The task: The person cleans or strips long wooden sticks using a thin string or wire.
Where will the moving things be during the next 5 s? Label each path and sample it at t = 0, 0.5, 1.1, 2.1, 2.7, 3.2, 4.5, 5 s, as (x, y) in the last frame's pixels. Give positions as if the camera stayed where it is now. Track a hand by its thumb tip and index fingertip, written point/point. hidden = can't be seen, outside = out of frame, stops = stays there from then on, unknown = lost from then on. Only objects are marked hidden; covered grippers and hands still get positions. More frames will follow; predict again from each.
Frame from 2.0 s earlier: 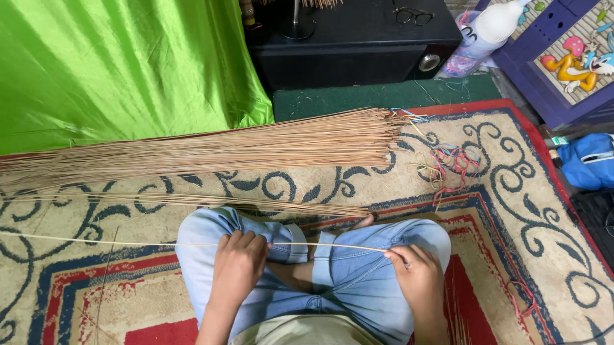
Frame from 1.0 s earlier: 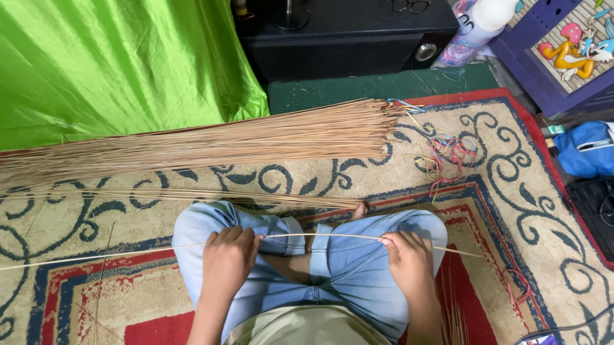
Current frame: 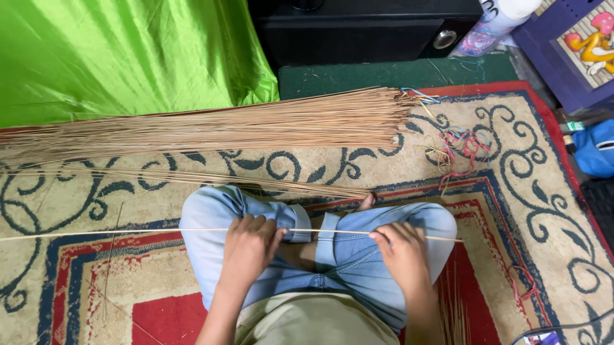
long thin wooden stick: (230, 229) (216, 236) (223, 229) (263, 231) (281, 234) (313, 243) (222, 225) (217, 227)
left hand: (285, 230)/(269, 237) (302, 241)/(287, 247) (276, 228)/(260, 235) (284, 232)/(268, 242) (299, 237)/(286, 244) (310, 243)/(296, 252) (266, 224)/(258, 224) (281, 228)/(269, 230)
right hand: (372, 238)/(375, 236) (358, 246)/(363, 242) (382, 241)/(390, 242) (380, 245)/(380, 241) (366, 244)/(366, 241) (355, 249)/(358, 247) (405, 240)/(406, 238) (399, 239)/(399, 240)

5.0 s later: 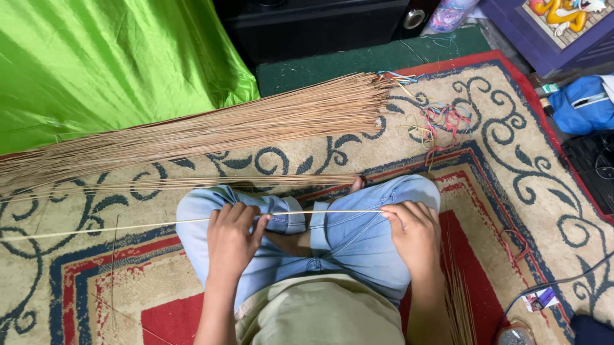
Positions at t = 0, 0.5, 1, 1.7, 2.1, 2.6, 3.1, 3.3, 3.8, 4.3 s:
long thin wooden stick: (206, 220) (266, 221) (276, 217) (218, 224) (258, 213) (208, 220) (184, 218) (243, 223) (308, 209) (318, 224)
left hand: (269, 214)/(257, 218) (286, 220)/(274, 225) (272, 216)/(260, 224) (286, 222)/(273, 230) (240, 215)/(225, 218) (283, 221)/(268, 230) (257, 214)/(245, 220) (295, 224)/(282, 233) (264, 213)/(255, 220) (300, 226)/(289, 232)
right hand: (382, 211)/(383, 212) (362, 218)/(363, 218) (374, 218)/(373, 218) (368, 225)/(368, 220) (411, 222)/(411, 219) (368, 230)/(368, 227) (388, 221)/(388, 219) (348, 228)/(348, 228) (388, 215)/(389, 215) (352, 221)/(349, 220)

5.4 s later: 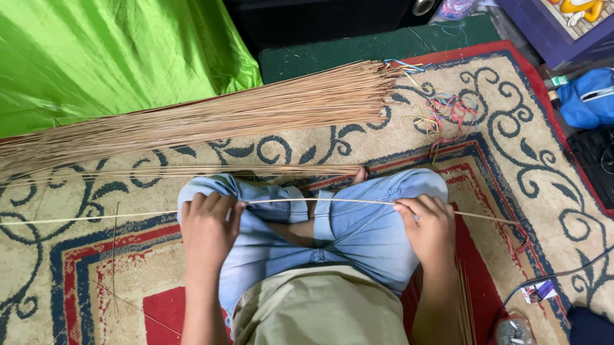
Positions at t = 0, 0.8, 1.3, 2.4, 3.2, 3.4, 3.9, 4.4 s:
long thin wooden stick: (273, 200) (228, 208) (286, 210) (287, 211) (203, 211) (228, 208) (298, 212) (301, 209)
left hand: (244, 203)/(233, 208) (259, 204)/(249, 208) (274, 212)/(265, 217) (300, 213)/(290, 217) (264, 204)/(259, 210) (278, 209)/(273, 214) (292, 213)/(279, 219) (302, 211)/(289, 216)
right hand: (394, 208)/(396, 206) (382, 217)/(377, 214) (377, 212)/(371, 211) (372, 206)/(365, 207) (399, 207)/(400, 207) (379, 211)/(378, 211) (361, 216)/(360, 216) (358, 210)/(357, 210)

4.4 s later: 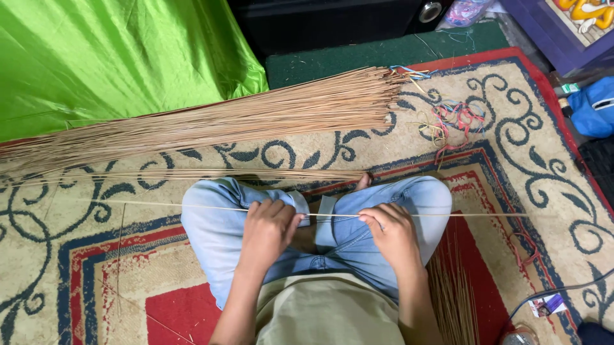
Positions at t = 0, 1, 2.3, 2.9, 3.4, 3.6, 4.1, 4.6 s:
long thin wooden stick: (302, 214) (341, 213) (335, 218) (314, 227) (278, 233) (259, 225) (211, 217) (218, 215)
left hand: (303, 216)/(291, 221) (271, 214)/(260, 218) (264, 220)/(258, 221) (285, 230)/(278, 236) (307, 235)/(301, 237) (279, 226)/(273, 230) (273, 218)/(262, 224) (277, 214)/(260, 221)
right hand: (360, 216)/(359, 216) (379, 218)/(377, 217) (383, 225)/(384, 223) (345, 230)/(351, 232) (333, 237)/(331, 233) (351, 228)/(346, 226) (370, 223)/(367, 222) (383, 224)/(385, 222)

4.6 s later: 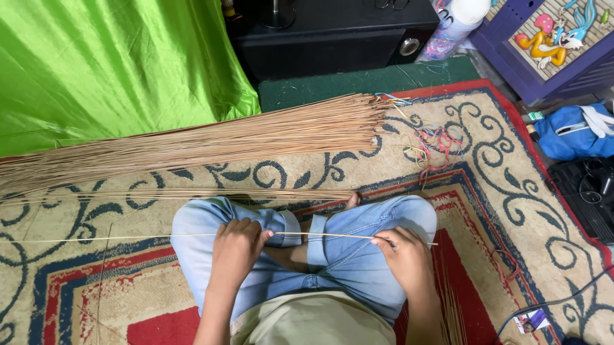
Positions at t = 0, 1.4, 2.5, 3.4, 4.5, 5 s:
long thin wooden stick: (213, 234) (316, 224) (316, 232) (279, 225) (189, 224) (192, 228)
left hand: (272, 233)/(255, 239) (267, 223)/(254, 234) (279, 230)/(266, 239) (258, 227)/(248, 234) (293, 234)/(287, 236) (295, 236)/(285, 238)
right hand: (374, 241)/(376, 239) (369, 238)/(367, 235) (348, 238)/(347, 235) (361, 232)/(358, 231) (351, 234)/(345, 233) (355, 238)/(347, 238)

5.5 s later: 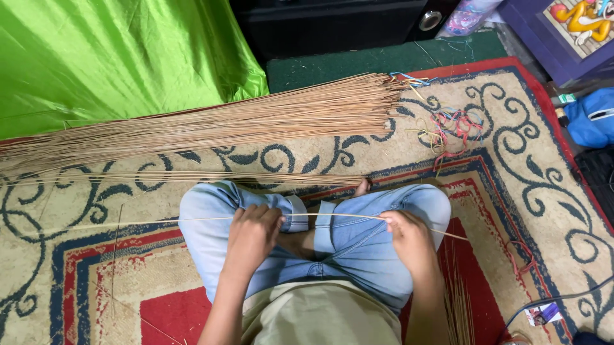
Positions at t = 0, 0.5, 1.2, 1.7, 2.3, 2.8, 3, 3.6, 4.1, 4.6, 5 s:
long thin wooden stick: (249, 217) (275, 209) (339, 212) (350, 216) (343, 224) (338, 219) (329, 225) (332, 226) (318, 222) (247, 215) (196, 221)
left hand: (284, 218)/(279, 218) (260, 209)/(252, 216) (271, 212)/(261, 216) (268, 212)/(258, 218) (285, 220)/(274, 224) (261, 213)/(251, 218) (298, 224)/(284, 227) (293, 223)/(284, 228) (283, 221)/(274, 225) (273, 215)/(262, 220) (268, 216)/(257, 222)
right hand: (390, 220)/(381, 219) (384, 216)/(375, 214) (382, 217)/(378, 215) (377, 219)/(376, 219) (346, 226)/(341, 225) (366, 223)/(363, 221) (347, 227)/(343, 226) (353, 228)/(352, 227) (367, 226)/(368, 226) (369, 221)/(367, 220) (372, 220)/(370, 220)

